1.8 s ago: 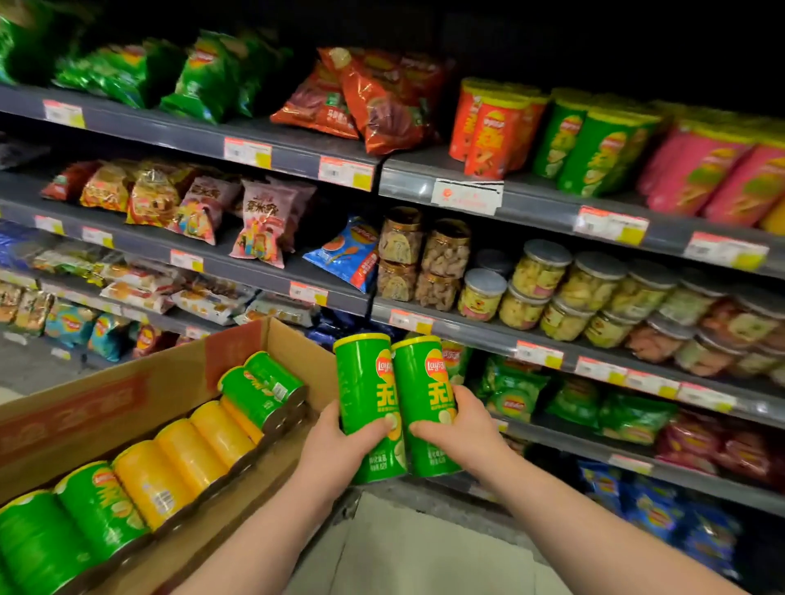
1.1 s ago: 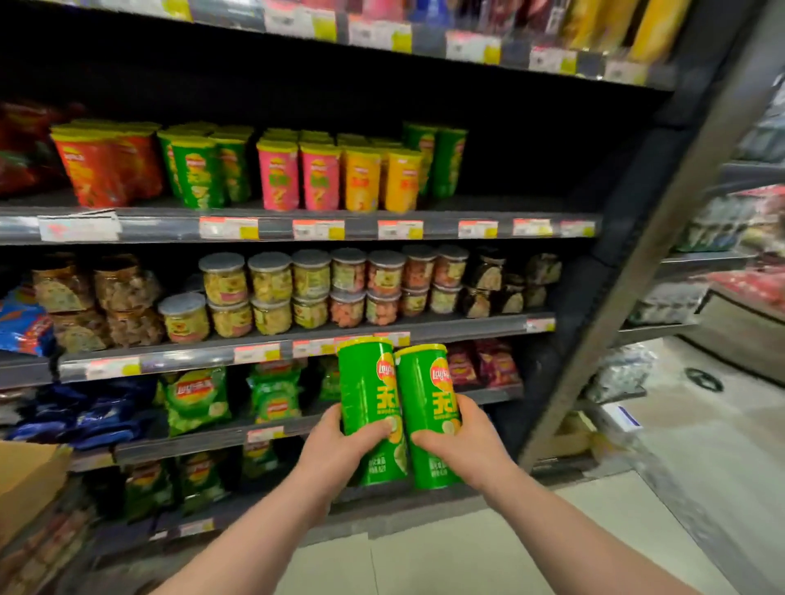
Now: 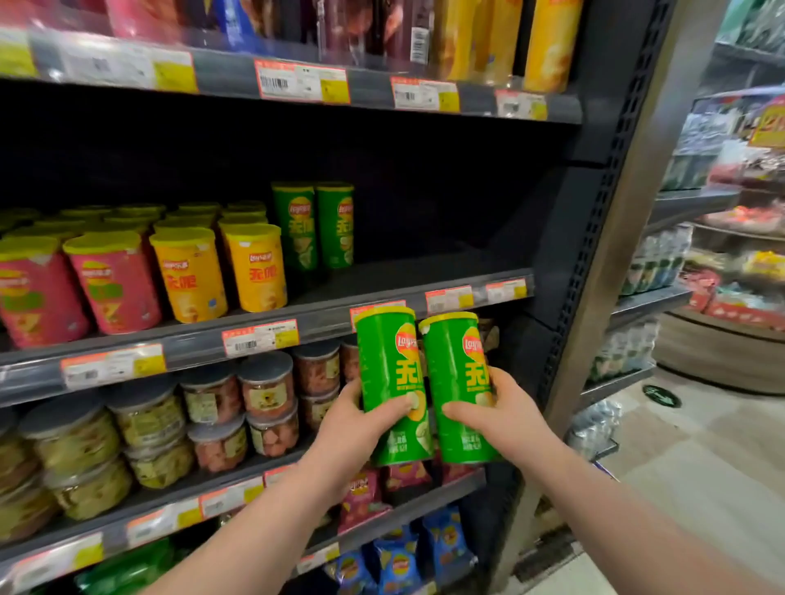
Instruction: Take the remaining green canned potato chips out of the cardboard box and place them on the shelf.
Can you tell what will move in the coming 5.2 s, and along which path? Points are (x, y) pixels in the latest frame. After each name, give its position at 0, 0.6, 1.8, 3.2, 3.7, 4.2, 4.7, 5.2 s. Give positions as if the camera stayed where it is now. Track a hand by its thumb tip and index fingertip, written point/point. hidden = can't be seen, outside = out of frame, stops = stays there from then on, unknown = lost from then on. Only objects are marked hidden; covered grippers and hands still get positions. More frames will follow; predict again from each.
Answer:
green Lay's chip can: (459, 388) (372, 240) (305, 234) (314, 229) stops
green Lay's chip can: (394, 385) (322, 313) (282, 300) (355, 237) (350, 233) (350, 233) (355, 230) (355, 230)
left hand: (417, 397)/(393, 380) (345, 320)/(313, 308) (305, 306)/(262, 302) (359, 309)/(341, 280) (359, 308)/(344, 279) (361, 307)/(343, 280) (335, 327)/(311, 331) (287, 434)/(256, 437)
right hand: (441, 404)/(462, 373) (359, 262)/(373, 237) (301, 268)/(312, 245) (348, 264)/(359, 240) (346, 266)/(351, 240) (355, 265)/(366, 245) (330, 299)/(318, 287) (283, 424)/(268, 420)

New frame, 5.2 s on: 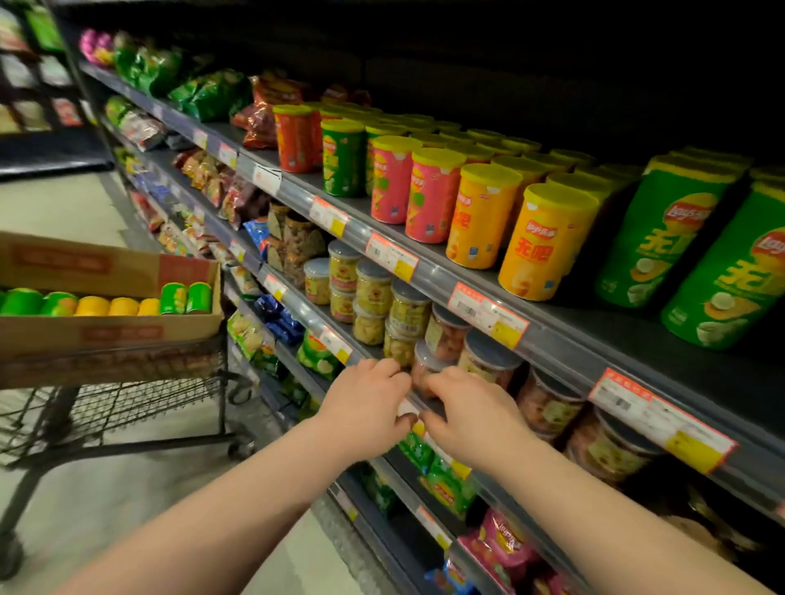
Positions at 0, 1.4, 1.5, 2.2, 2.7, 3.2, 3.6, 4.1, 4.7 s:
green Lay's chip can: (199, 298) (199, 298) (199, 298) (199, 298) (199, 298) (199, 298) (193, 300) (190, 308) (179, 290)
green Lay's chip can: (173, 298) (173, 298) (173, 298) (173, 298) (173, 298) (173, 298) (168, 302) (163, 308) (151, 293)
left hand: (419, 411)/(407, 387) (55, 450)/(56, 432) (47, 439)/(48, 424) (106, 318)/(96, 318) (126, 300)/(123, 299) (141, 301)/(143, 301) (170, 305)/(162, 308) (170, 309)/(159, 314) (159, 293)/(153, 297)
right hand: (419, 399)/(421, 384) (108, 411)/(120, 400) (104, 397)/(114, 390) (147, 301)/(153, 300) (167, 290)/(174, 290) (183, 296)/(190, 297) (188, 305)/(205, 303) (178, 310)/(200, 312) (170, 291)/(190, 292)

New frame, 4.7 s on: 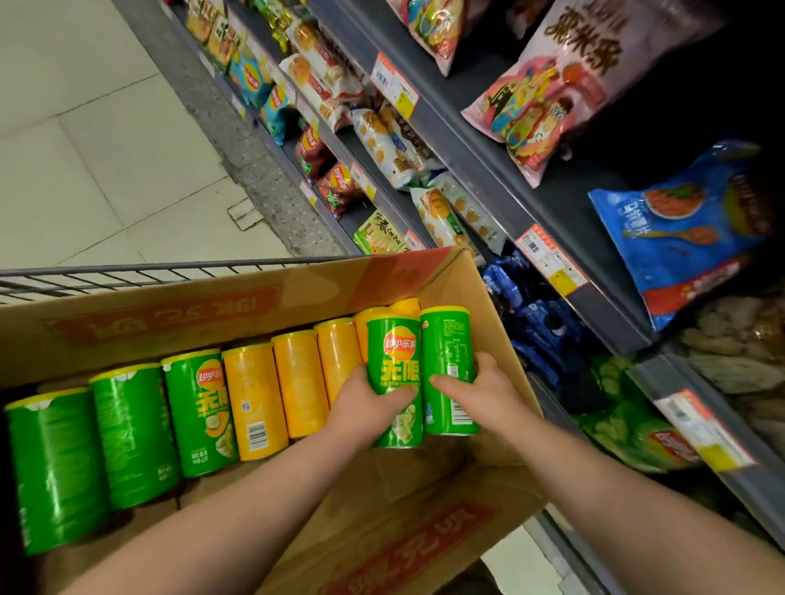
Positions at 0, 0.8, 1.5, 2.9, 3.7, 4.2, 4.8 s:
green Lay's chip can: (448, 371) outside hidden hidden hidden hidden hidden
green Lay's chip can: (395, 380) outside hidden hidden hidden hidden hidden
left hand: (415, 388)/(384, 369) outside unknown
right hand: (432, 376)/(458, 360) outside unknown

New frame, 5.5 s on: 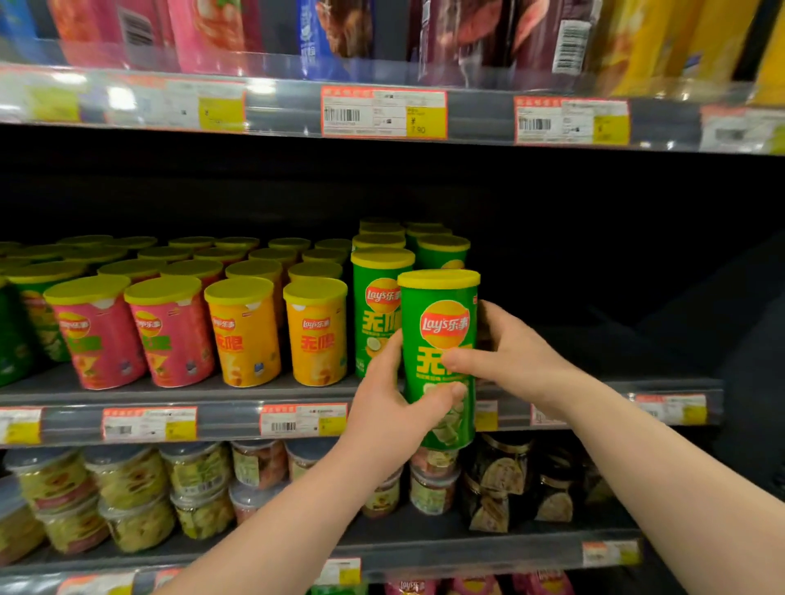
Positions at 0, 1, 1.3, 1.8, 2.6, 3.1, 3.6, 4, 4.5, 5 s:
green Lay's chip can: (439, 358) (448, 315) stops
left hand: (461, 378)/(439, 335) (391, 423)/(373, 397) (388, 436)/(370, 399) (381, 446)/(365, 410) outside unknown
right hand: (432, 353)/(442, 308) (443, 346)/(460, 309) (444, 345)/(462, 310) (449, 387)/(446, 351) outside unknown

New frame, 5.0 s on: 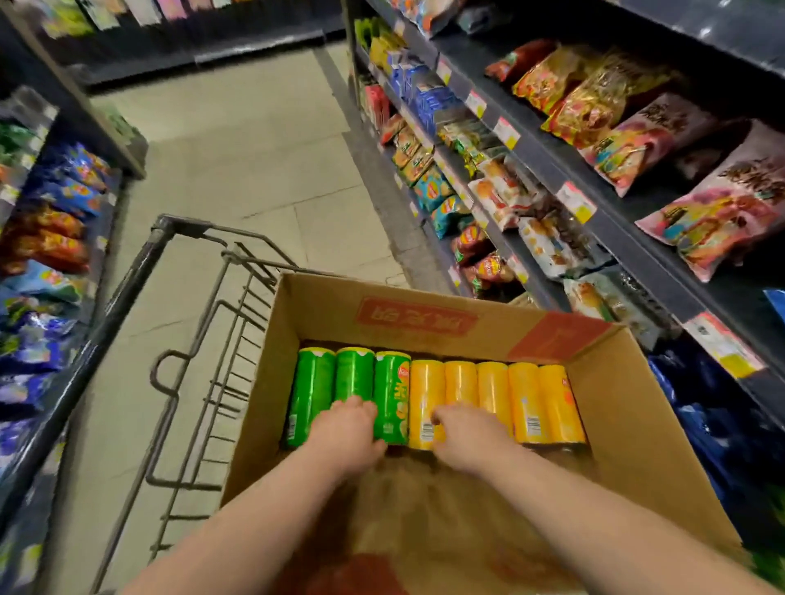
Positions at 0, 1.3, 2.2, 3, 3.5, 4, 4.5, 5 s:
green Lay's chip can: (391, 396) (386, 404) (472, 437) (654, 526) hidden hidden hidden hidden
green Lay's chip can: (353, 380) (348, 385) (398, 396) (569, 459) outside hidden hidden hidden
left hand: (387, 437)/(371, 411) (367, 403)/(334, 371) (416, 407)/(384, 405) (597, 488)/(564, 454) outside unknown
right hand: (434, 440)/(433, 418) (368, 406)/(404, 383) (451, 441)/(489, 412) (603, 501)/(650, 484) outside unknown

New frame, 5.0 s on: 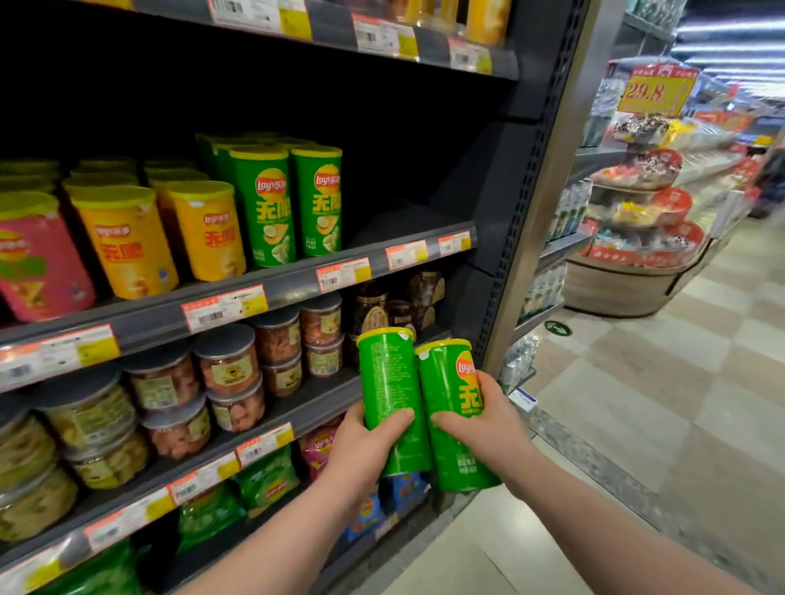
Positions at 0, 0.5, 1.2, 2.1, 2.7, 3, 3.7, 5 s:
green Lay's chip can: (456, 415) (426, 292) (373, 182) (340, 186) (348, 136) stops
green Lay's chip can: (394, 401) (371, 320) (384, 253) (372, 249) (407, 213) (390, 190) (360, 197) (343, 189)
left hand: (409, 408)/(392, 397) (384, 326)/(367, 314) (401, 258)/(369, 256) (397, 255)/(353, 252) (418, 227)/(401, 217) (388, 235)/(360, 232) (357, 272)/(339, 251) (356, 285)/(336, 257)
right hand: (432, 413)/(456, 372) (411, 303)/(425, 272) (361, 186)/(372, 156) (339, 218)/(341, 191) (428, 202)/(381, 207) (385, 191)/(381, 169) (360, 223)/(364, 199) (355, 222)/(357, 199)

